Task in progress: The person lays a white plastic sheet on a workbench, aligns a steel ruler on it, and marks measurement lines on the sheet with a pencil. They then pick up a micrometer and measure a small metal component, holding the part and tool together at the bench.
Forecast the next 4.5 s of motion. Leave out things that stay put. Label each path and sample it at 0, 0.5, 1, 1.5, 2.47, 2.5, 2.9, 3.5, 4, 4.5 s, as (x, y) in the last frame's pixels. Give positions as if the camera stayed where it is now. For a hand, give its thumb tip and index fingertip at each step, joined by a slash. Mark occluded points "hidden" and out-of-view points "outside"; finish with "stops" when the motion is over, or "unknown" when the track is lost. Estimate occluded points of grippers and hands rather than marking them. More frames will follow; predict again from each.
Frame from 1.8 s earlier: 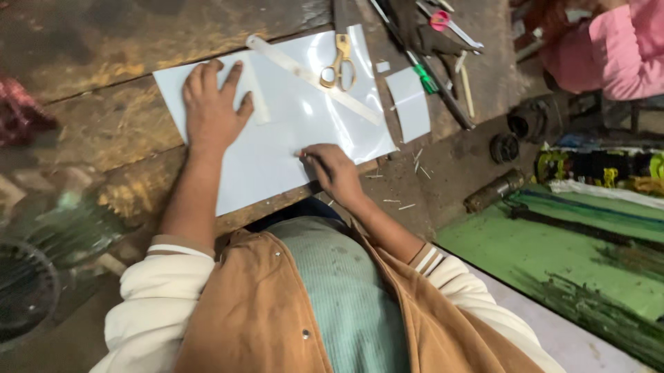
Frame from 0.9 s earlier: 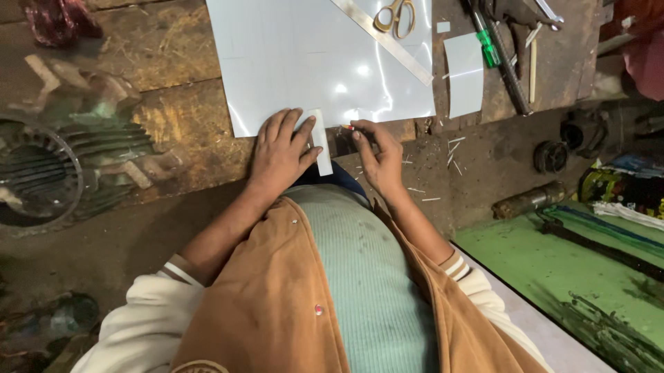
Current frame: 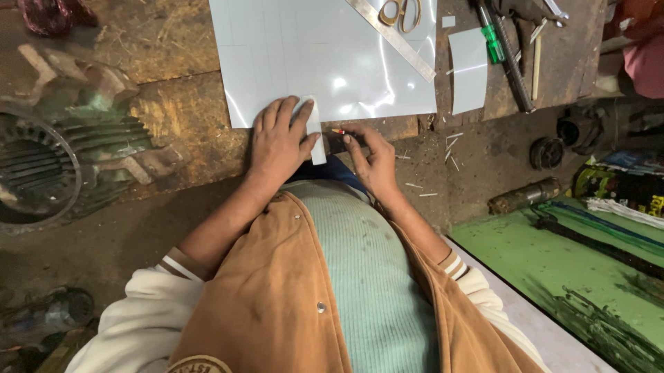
steel ruler: (378, 22) (378, 22) (378, 22) (378, 22) (378, 22) (378, 22) (338, 49) (326, 80) (315, 70) (322, 59)
narrow white plastic strip: (314, 131) (313, 138) (313, 139) (312, 138) (266, 91) (271, 93) (286, 108) (301, 105) stops
left hand: (316, 138)/(308, 104) (315, 144)/(311, 110) (315, 144)/(310, 110) (313, 145)/(311, 110) (248, 71)/(255, 41) (249, 73)/(257, 43) (263, 94)/(267, 73) (303, 86)/(294, 42) (316, 78)/(298, 9) (322, 77)/outside
right hand: (349, 136)/(347, 127) (344, 135)/(342, 125) (344, 133)/(343, 123) (333, 124)/(328, 109) (368, 100)/(376, 87) (374, 93)/(384, 81) (345, 122)/(356, 104) (347, 141)/(355, 127) (337, 144)/(355, 123) (343, 140)/(355, 126)

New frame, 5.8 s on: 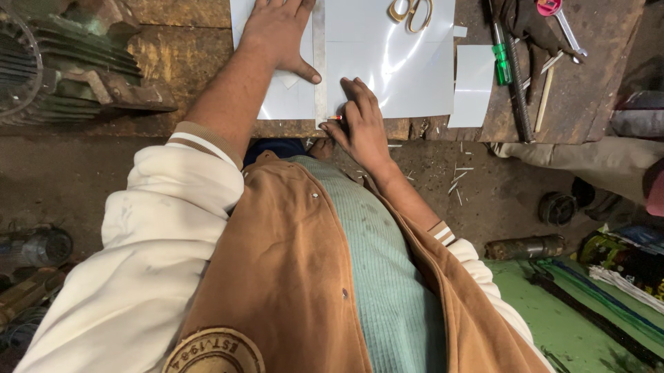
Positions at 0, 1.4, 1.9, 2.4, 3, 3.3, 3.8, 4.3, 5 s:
steel ruler: (320, 47) hidden (330, 52) (331, 60) (323, 38) (357, 14) (378, 30) stops
narrow white plastic strip: (287, 79) (287, 79) (287, 79) (287, 79) (287, 79) (287, 79) (308, 27) (300, 4) (300, 3)
large white plastic sheet: (342, 44) (342, 44) (342, 44) (342, 44) (342, 44) (342, 44) (309, 49) (302, 36) (302, 36)
right hand: (324, 124)/(346, 112) (343, 94)/(338, 82) (342, 86)/(338, 71) unknown

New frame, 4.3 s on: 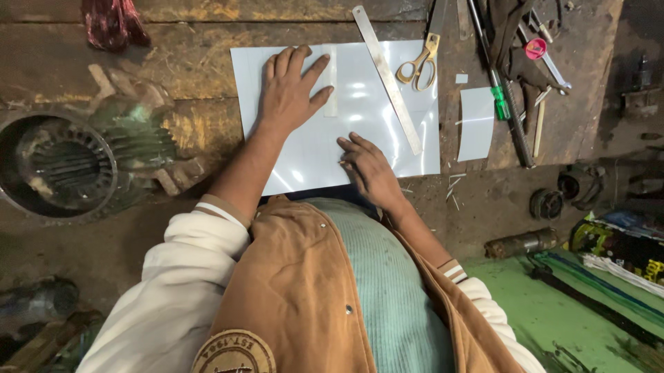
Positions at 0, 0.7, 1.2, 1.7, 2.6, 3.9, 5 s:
steel ruler: (388, 81) (388, 81) (388, 81) (388, 81) (388, 81) (388, 81) (363, 85)
narrow white plastic strip: (330, 81) (332, 81) (331, 79) (329, 66) (326, 174) (324, 181) (251, 107)
left hand: (330, 89)/(325, 56) (330, 88)/(324, 57) (330, 91)/(326, 55) (325, 74)/(321, 40) (322, 181)/(321, 155) (323, 190)/(323, 164) (269, 135)/(286, 108)
right hand: (346, 165)/(345, 160) (347, 159)/(345, 151) (339, 52)/(341, 48) (345, 130)/(347, 121) (367, 165)/(369, 157) (346, 177)/(347, 169) (365, 151)/(369, 140)

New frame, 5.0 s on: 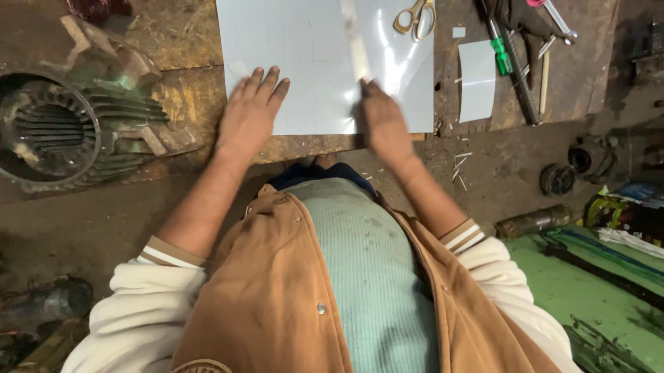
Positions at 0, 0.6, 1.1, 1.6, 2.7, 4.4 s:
steel ruler: (357, 48) (317, 66) (318, 63) (315, 63) (317, 69) (320, 67)
left hand: (262, 101)/(277, 72) (326, 77)/(320, 20) (325, 78)/(318, 9) (317, 90)/(315, 12) (320, 89)/(314, 13) (321, 102)/(314, 14)
right hand: (361, 112)/(364, 100) (339, 142)/(362, 127) (334, 147)/(360, 127) stops

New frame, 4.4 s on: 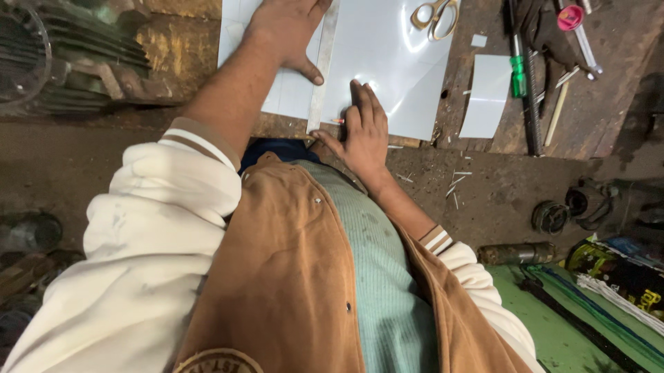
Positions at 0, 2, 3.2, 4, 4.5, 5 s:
steel ruler: (326, 50) (325, 58) (325, 42) (382, 18) (374, 27) (374, 27)
narrow white plastic strip: (232, 34) (232, 34) (308, 63) (340, 2) stops
left hand: (316, 86)/outside (314, 88)/(326, 5) (313, 55)/(312, 17) (342, 18)/outside (340, 15)/outside (341, 14)/outside
right hand: (318, 132)/(349, 120) outside (323, 112)/(324, 102) (366, 99)/(369, 91) (366, 91)/(368, 83) outside

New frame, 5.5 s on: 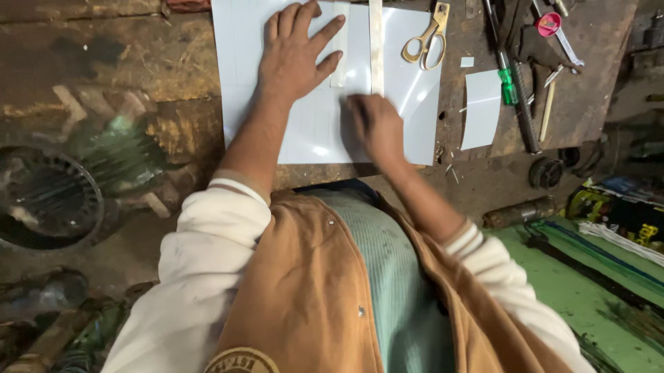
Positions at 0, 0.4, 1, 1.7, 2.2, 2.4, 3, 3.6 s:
steel ruler: (378, 68) (378, 68) (378, 68) (378, 68) (376, 95) (364, 100) (332, 100) (333, 102)
short red pencil: hidden (355, 153) (362, 165) hidden hidden hidden (343, 168) (344, 169)
narrow white plastic strip: (339, 46) (337, 117) (329, 171) (326, 174) (314, 155) (307, 152) (288, 141) (288, 141)
left hand: (338, 54)/(342, 18) (332, 124)/(335, 93) (326, 179)/(331, 153) (325, 180)/(330, 154) (313, 159)/(306, 128) (299, 112)/(292, 71) (331, 100)/(327, 48) (331, 109)/(324, 49)
right hand: (354, 108)/(356, 100) (360, 157)/(359, 148) (365, 169)/(366, 160) (346, 161)/(344, 151) (364, 154)/(367, 146) (348, 162)/(354, 153) (328, 174)/(352, 167) (328, 176)/(353, 168)

